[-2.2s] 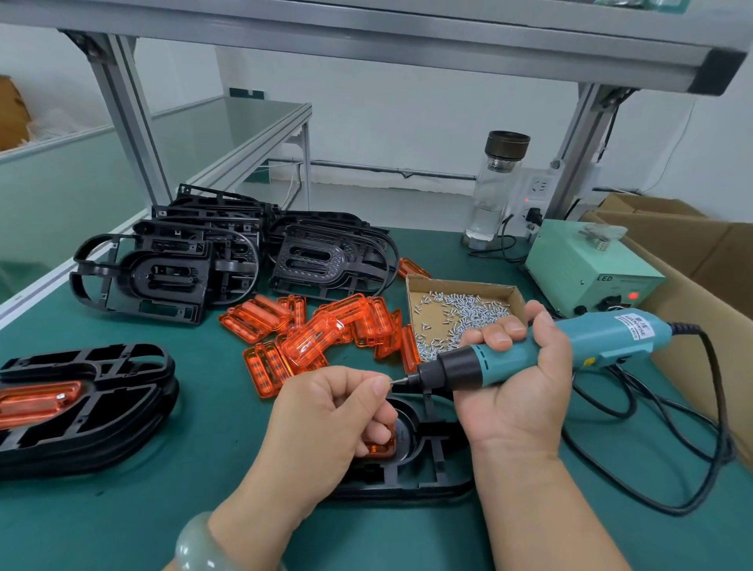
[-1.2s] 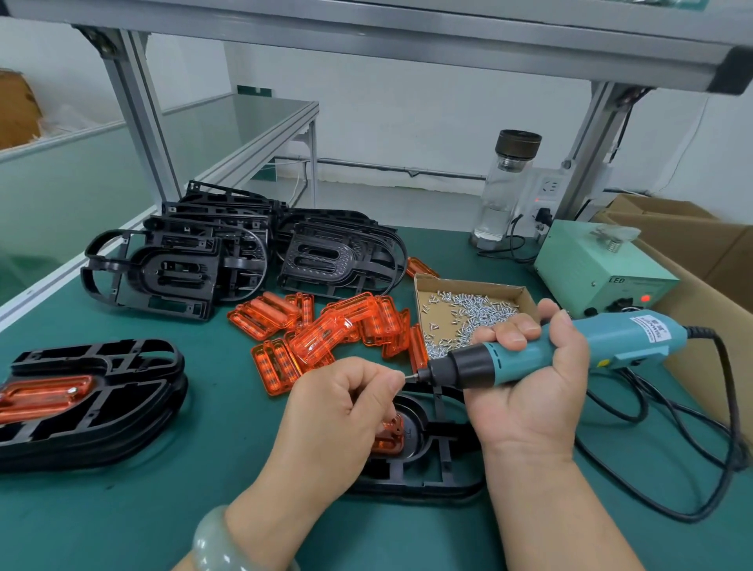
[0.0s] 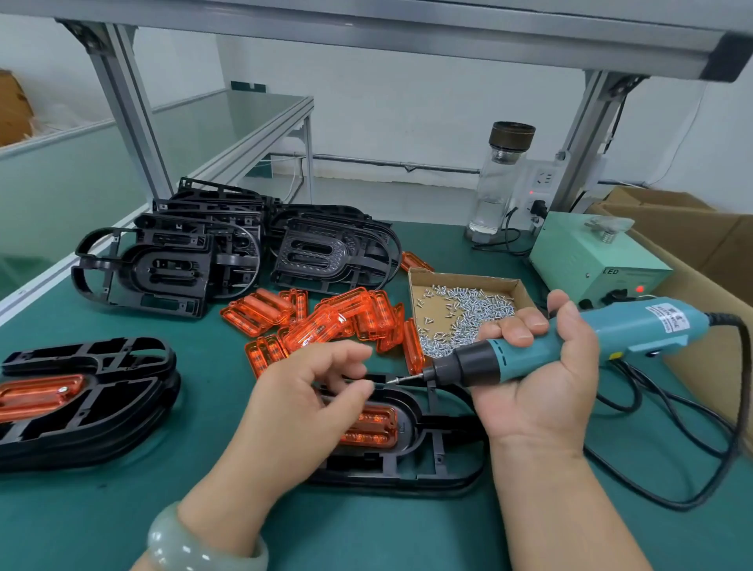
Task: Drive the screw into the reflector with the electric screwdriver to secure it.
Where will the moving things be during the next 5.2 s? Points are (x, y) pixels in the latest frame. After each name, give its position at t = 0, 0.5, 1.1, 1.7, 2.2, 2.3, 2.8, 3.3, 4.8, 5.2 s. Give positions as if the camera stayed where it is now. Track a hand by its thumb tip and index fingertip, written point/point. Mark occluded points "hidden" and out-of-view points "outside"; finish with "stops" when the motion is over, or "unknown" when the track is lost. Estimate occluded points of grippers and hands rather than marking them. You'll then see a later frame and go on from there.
teal electric screwdriver: (574, 340) (583, 321) (572, 314) (567, 306) (494, 268) (458, 260) (474, 263) (482, 270) (571, 289) (556, 298)
small silver screw: (392, 381) (403, 410) (401, 416) (400, 421) (393, 425) (390, 425) (388, 426) (388, 426) (394, 429) (394, 429)
left hand: (370, 386)/(380, 361) (380, 420)/(393, 411) (379, 415)/(393, 407) (379, 413)/(391, 403) (380, 415)/(394, 402) (379, 417)/(395, 405) (380, 414)/(396, 402) (380, 414)/(394, 401) (381, 414)/(393, 402) (386, 367)/(375, 404)
right hand: (558, 304)/(555, 299) (525, 297)/(536, 293) (506, 300)/(511, 289) (496, 301)/(499, 286) (414, 293)/(424, 268) (392, 297)/(393, 266) (400, 300)/(404, 268) (407, 306)/(413, 266) (485, 293)/(489, 248) (498, 292)/(494, 266)

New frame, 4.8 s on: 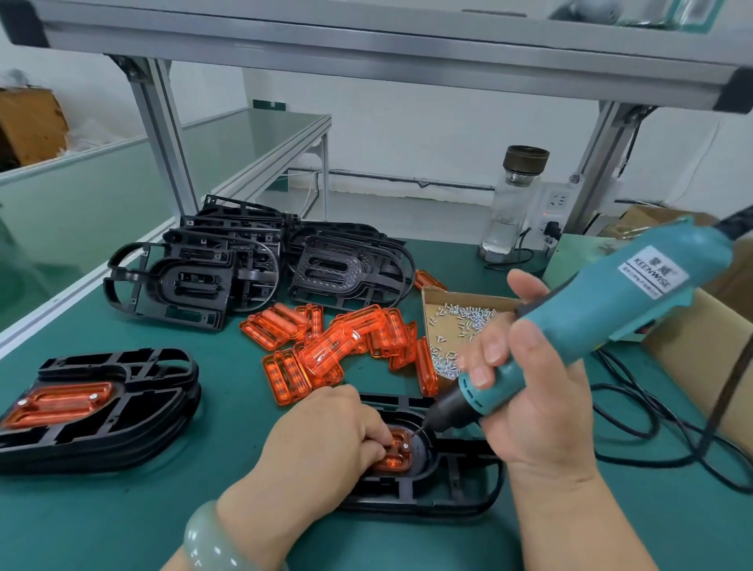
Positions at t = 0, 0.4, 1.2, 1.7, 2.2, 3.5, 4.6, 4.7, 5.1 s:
teal electric screwdriver: (582, 318) (568, 324) (564, 325) (564, 326) (566, 329) (567, 349) (568, 356) stops
small silver screw: hidden hidden hidden hidden (417, 343) (378, 386) (400, 389) stops
left hand: (393, 432)/(405, 420) (399, 385)/(388, 422) (441, 351)/(439, 351) (455, 337)/(457, 343) (414, 347)/(419, 342) (369, 382)/(371, 357) (394, 377)/(398, 410) stops
right hand: (498, 319)/(503, 275) (511, 317)/(507, 291) (522, 315)/(513, 293) (525, 311)/(515, 293) (520, 311)/(515, 295) (543, 314)/(536, 307) (545, 315)/(546, 319) (545, 315)/(547, 318) (537, 316)/(539, 320)

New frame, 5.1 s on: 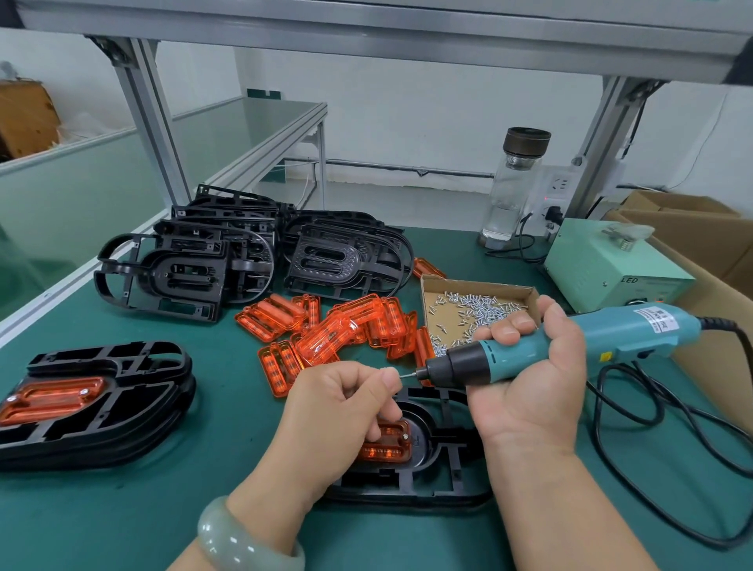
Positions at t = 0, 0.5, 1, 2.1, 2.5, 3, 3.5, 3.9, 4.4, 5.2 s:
teal electric screwdriver: (567, 343) (566, 343) (570, 341) (573, 334) (568, 328) (562, 320) (530, 314) (504, 297) (442, 274) (455, 276)
black base with orange reflector: (404, 449) (404, 449) (404, 449) (420, 447) (421, 446) (424, 452) stops
small silver screw: (406, 438) (406, 438) (406, 438) (432, 438) stops
small silver screw: (400, 377) (405, 378) (401, 382) (391, 393) (389, 400) (381, 418) (375, 430) stops
left hand: (394, 365)/(398, 403) (405, 375)/(408, 389) (393, 384)/(407, 383) (385, 451)/(390, 406) (374, 454)/(380, 411) (380, 456)/(382, 418) (380, 454)/(381, 416) (382, 453)/(383, 418) (389, 454)/(392, 428) (392, 454)/(380, 439)
right hand: (540, 302)/(541, 306) (545, 301)/(545, 303) (546, 301)/(546, 301) (539, 297)/(540, 295) (529, 299)/(531, 295) (499, 305)/(502, 292) (465, 309)/(473, 295) (427, 304)/(440, 281) (364, 316)/(371, 262) (376, 318)/(384, 279)

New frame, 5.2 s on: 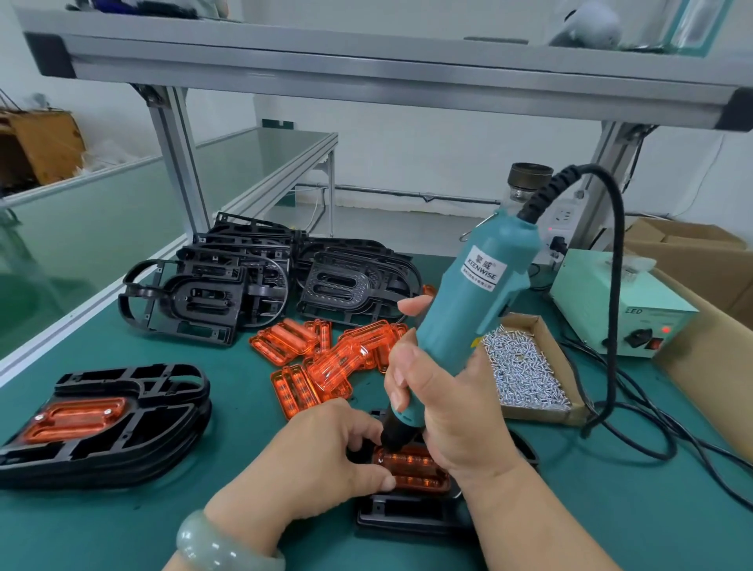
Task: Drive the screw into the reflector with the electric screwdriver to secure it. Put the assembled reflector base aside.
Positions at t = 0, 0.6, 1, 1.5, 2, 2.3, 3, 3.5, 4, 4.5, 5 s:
teal electric screwdriver: (465, 308) (495, 323) (510, 337) (603, 323) (598, 362) (603, 371) (605, 377) (610, 379) (594, 376) (584, 374) (577, 374)
black base with orange reflector: (426, 477) (426, 477) (426, 477) (426, 477) (426, 477) (426, 477) (450, 482) (399, 468) (232, 388) (98, 368) (98, 398)
left hand: (402, 481)/(391, 465) (401, 479)/(396, 445) (404, 481)/(399, 459) (401, 482)/(401, 447) (383, 467)/(387, 434) (384, 409)/(390, 400) (439, 418)/(448, 386) (386, 400)/(396, 381) (230, 352)/(252, 345) (92, 344)/(138, 321) (85, 370)/(145, 333)
right hand: (390, 347)/(398, 310) (412, 355)/(426, 319) (417, 356)/(430, 314) (537, 312)/(538, 295) (569, 336)/(559, 321) (584, 340)/(573, 326) (590, 340)/(576, 331) (607, 341)/(592, 333) (591, 340)/(574, 333) (570, 338)/(561, 335) (559, 339)/(550, 335)

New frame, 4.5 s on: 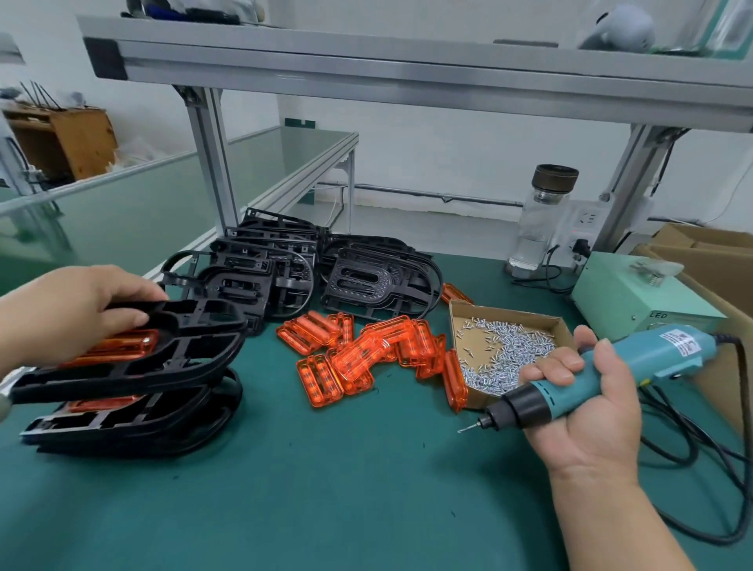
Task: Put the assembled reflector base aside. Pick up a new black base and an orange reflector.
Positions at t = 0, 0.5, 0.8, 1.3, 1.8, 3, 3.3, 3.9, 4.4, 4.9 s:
teal electric screwdriver: (606, 373) (598, 373) (596, 373) (579, 373) (583, 357) (640, 378) (637, 381) (625, 378) (618, 378) (616, 379)
black base with orange reflector: (141, 348) (138, 377) (139, 367) stops
black plastic base: (380, 283) (380, 283) (380, 283) (380, 283) (386, 281) (413, 407) (427, 461) (432, 450) (438, 455) (438, 455)
orange reflector: (359, 357) (359, 357) (359, 357) (359, 357) (359, 357) (359, 357) (359, 357) (359, 357) (356, 356) (371, 338)
left hand: (137, 326)/(180, 306) (129, 350)/(184, 318) (187, 305)/(223, 294) (371, 280)/(378, 247) (366, 298)/(384, 236) (372, 449)/(400, 410) (424, 523)/(417, 480) (457, 490)/(462, 446) (376, 355)/(345, 331) (371, 355)/(364, 327)
right hand: (592, 338)/(583, 334) (581, 338)/(572, 333) (585, 339)/(573, 331) (581, 341)/(564, 328) (579, 321)/(557, 318) (661, 342)/(632, 328) (652, 343)/(630, 334) (633, 341)/(614, 331) (633, 343)/(604, 328) (643, 352)/(604, 332)

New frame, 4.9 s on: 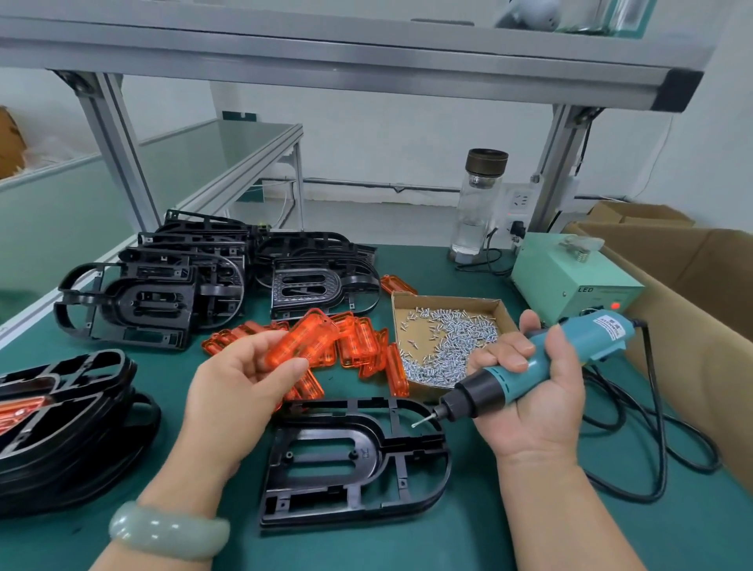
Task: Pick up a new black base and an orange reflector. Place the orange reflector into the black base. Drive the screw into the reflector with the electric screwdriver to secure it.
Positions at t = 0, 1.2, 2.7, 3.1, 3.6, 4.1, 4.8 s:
teal electric screwdriver: (541, 360) (535, 362) (534, 359) (546, 359) (532, 354) (522, 354) (531, 355)
orange reflector: (301, 343) (320, 442) (340, 463) (357, 453) stops
left hand: (304, 361)/(294, 332) (310, 427)/(308, 410) (335, 449)/(326, 468) (346, 404)/(343, 425) (415, 348)/(440, 340) (440, 336)/(435, 344) (343, 337)/(347, 335)
right hand: (562, 332)/(531, 313) (536, 325)/(519, 318) (530, 323)/(513, 318) (542, 322)/(526, 314) (528, 318)/(513, 311) (518, 319)/(503, 311) (530, 318)/(515, 310)

